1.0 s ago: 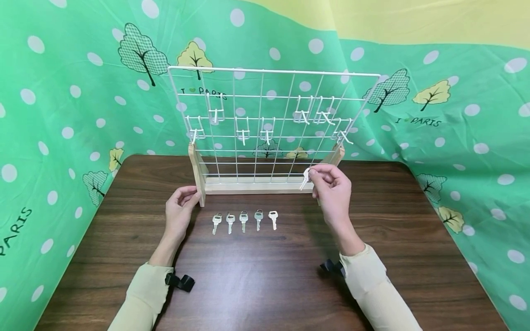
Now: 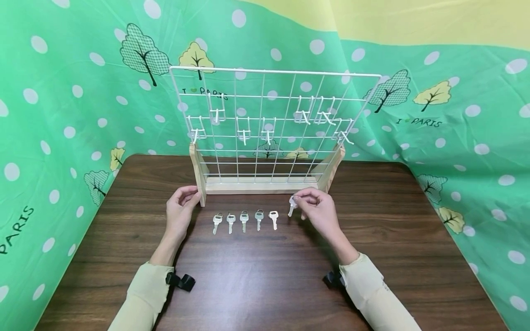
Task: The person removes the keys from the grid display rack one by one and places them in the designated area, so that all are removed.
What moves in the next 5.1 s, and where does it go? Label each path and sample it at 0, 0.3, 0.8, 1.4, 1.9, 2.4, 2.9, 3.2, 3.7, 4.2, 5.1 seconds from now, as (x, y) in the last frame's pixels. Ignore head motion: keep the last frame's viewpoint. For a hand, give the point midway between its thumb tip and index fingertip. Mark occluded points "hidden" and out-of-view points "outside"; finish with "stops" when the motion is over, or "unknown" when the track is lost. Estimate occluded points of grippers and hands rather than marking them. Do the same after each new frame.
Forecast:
silver key: (291, 206) (290, 210) (289, 217) stops
right hand: (303, 199) (301, 203) (299, 210) (300, 212) (300, 212) (300, 212) (301, 209) (304, 201) (319, 181) (335, 164) (348, 140)

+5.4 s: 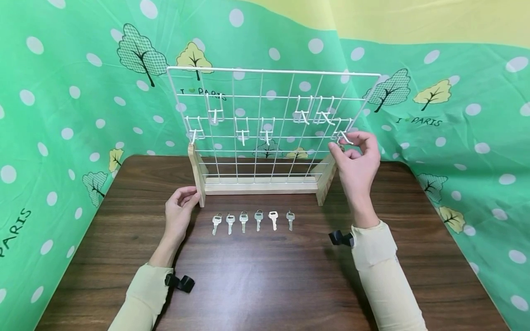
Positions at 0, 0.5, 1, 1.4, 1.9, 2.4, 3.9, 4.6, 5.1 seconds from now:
silver key: hidden (338, 150) (339, 152) (342, 152) (346, 153) (345, 164) (307, 213) (305, 219) hidden
right hand: (347, 139) (350, 139) (354, 139) (357, 141) (364, 144) (364, 156) (321, 205) (318, 212) unknown

